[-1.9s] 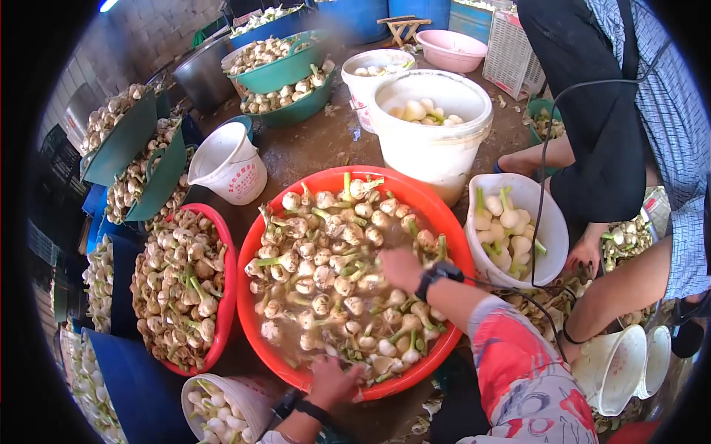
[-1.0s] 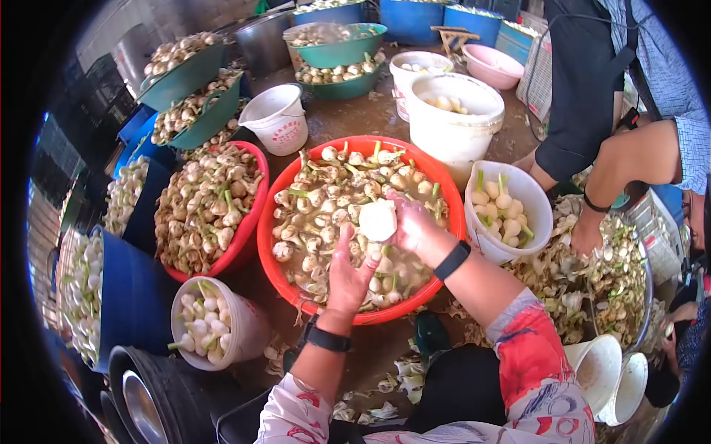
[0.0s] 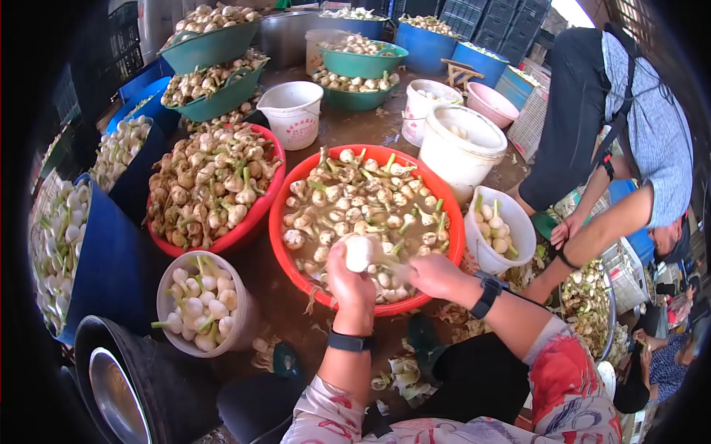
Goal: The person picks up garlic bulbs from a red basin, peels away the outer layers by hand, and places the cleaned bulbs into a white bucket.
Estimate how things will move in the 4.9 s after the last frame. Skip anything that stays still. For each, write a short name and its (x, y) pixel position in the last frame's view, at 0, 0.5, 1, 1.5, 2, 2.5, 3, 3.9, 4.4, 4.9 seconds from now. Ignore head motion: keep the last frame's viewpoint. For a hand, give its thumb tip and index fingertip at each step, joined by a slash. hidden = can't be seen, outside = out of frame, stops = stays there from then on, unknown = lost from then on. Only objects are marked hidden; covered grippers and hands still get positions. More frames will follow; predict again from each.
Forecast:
garlic bulb with green stalk: (359, 253) (378, 259) (396, 273) (405, 284) (413, 288) (408, 272) (468, 278) (450, 260) (451, 261) (457, 261)
left hand: (339, 248)/(352, 239) (383, 265)/(384, 248) (404, 288)/(403, 253) (410, 290)/(417, 266) (391, 266)/(408, 273) (394, 253)/(408, 256) (473, 272)/(483, 265) (426, 259)/(429, 253) (432, 270)/(429, 270) (443, 276)/(444, 275)
right hand: (413, 277)/(419, 277) (395, 275)/(404, 269) (427, 264)/(412, 272) (440, 249)/(438, 257) (429, 283)/(430, 294) (431, 269)/(427, 275) (468, 275)/(467, 272) (457, 236)/(453, 244) (463, 240)/(449, 248) (462, 246)/(460, 254)

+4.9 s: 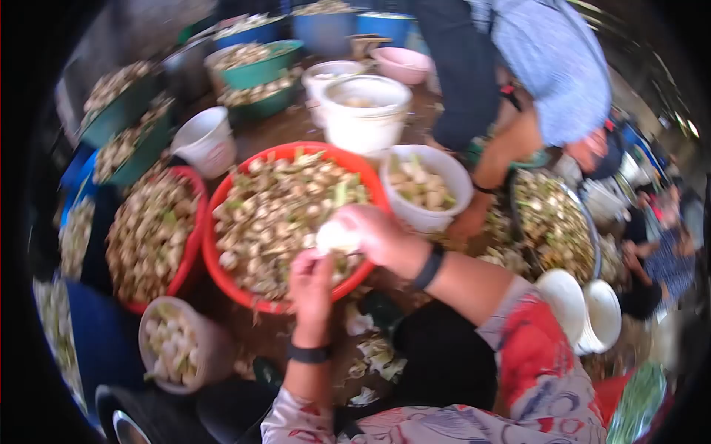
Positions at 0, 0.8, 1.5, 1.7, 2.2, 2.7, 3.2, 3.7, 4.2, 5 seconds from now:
garlic bulb with green stalk: (337, 236) (347, 220) (333, 213) (331, 212) (349, 236) (334, 246) (324, 240) (333, 245) (351, 221) (319, 256)
left hand: (325, 256)/(325, 255) (355, 272)/(355, 277) (289, 252)/(299, 255) (285, 248)/(293, 248) (312, 247)/(317, 253) (307, 251)/(306, 250) (298, 240)/(297, 252) (311, 251)/(313, 258) (323, 256)/(323, 263) (285, 237)/(306, 233)
right hand: (337, 219)/(338, 228) (339, 202)/(329, 212) (325, 223)/(329, 220) (315, 193)/(318, 199) (332, 208)/(326, 213) (318, 215)/(314, 223) (309, 223)/(316, 226) (318, 221)/(324, 219) (337, 212)/(340, 215) (315, 227)/(311, 216)

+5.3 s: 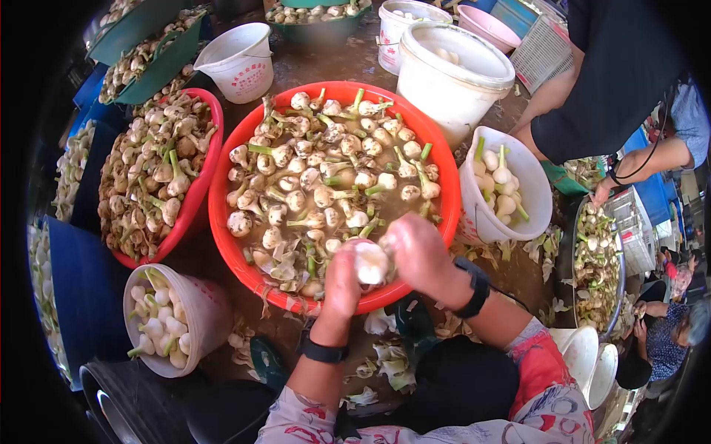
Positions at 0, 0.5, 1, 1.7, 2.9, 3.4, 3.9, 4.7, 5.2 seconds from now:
garlic bulb with green stalk: (370, 263) (360, 232) (471, 177) (508, 224) hidden hidden hidden hidden hidden
garlic bulb with green stalk: hidden hidden hidden hidden (322, 324) (255, 377) (220, 263) (356, 282) (348, 235)
left hand: (339, 243)/(366, 241) (336, 239)/(338, 229) (339, 237)/(347, 235) (329, 218)/(335, 217) (318, 331)/(303, 300) (248, 388)/(230, 351) (195, 241)/(221, 244) (363, 330)/(351, 274) (347, 267)/(315, 215)
right hand: (397, 235)/(397, 234) (386, 249)/(388, 251) (466, 189)/(463, 194) (406, 194)/(407, 192) (372, 356)/(387, 374) (329, 360)/(342, 381) (314, 286)/(313, 276) (384, 267)/(375, 278) (379, 231)/(367, 244)

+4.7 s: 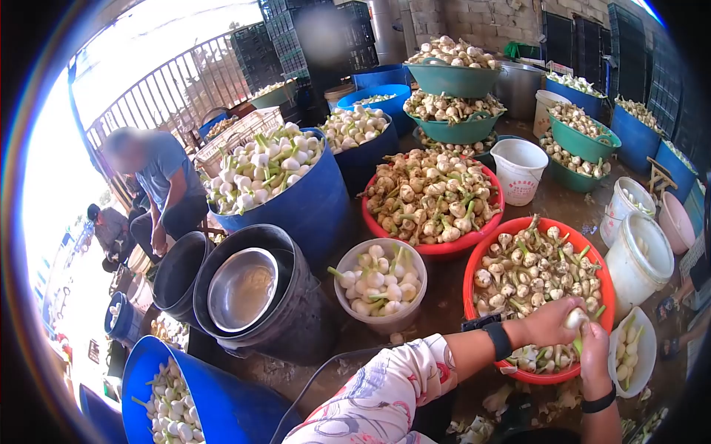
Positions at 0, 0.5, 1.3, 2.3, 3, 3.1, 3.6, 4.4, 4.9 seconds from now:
garlic bulb with green stalk: (575, 320) (579, 304) (551, 292) (578, 289) (571, 303) (558, 284) (638, 318) hidden hidden
left hand: (571, 336)/(582, 311) (577, 312)/(578, 287) (550, 267)/(561, 278) (583, 300)/(578, 293) (573, 319)/(565, 290) (571, 304)/(563, 284) (557, 346)/(554, 329) (547, 346)/(547, 335) (553, 338)/(554, 328)
right hand: (584, 322)/(575, 328) (585, 312)/(577, 316) (565, 324)/(569, 316) (589, 302)/(577, 309) (582, 316)/(582, 314) (570, 325)/(569, 320) (622, 322)/(616, 328) (586, 301)/(593, 303) (566, 314)/(567, 315)

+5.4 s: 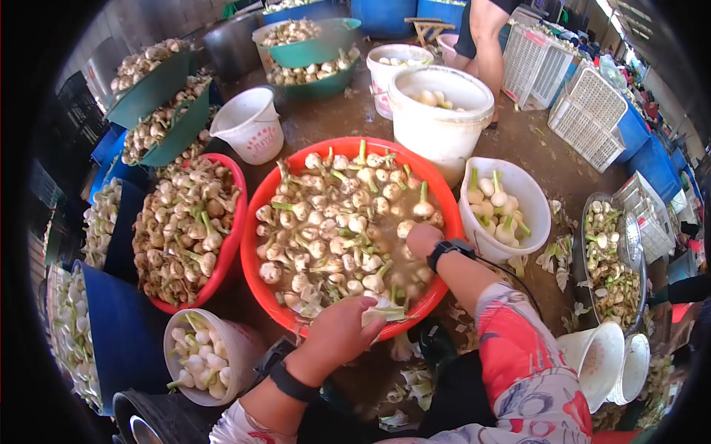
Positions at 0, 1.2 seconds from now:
left hand: (381, 322)/(370, 303) (362, 327)/(353, 292)
right hand: (410, 242)/(413, 243) (396, 311)/(399, 307)

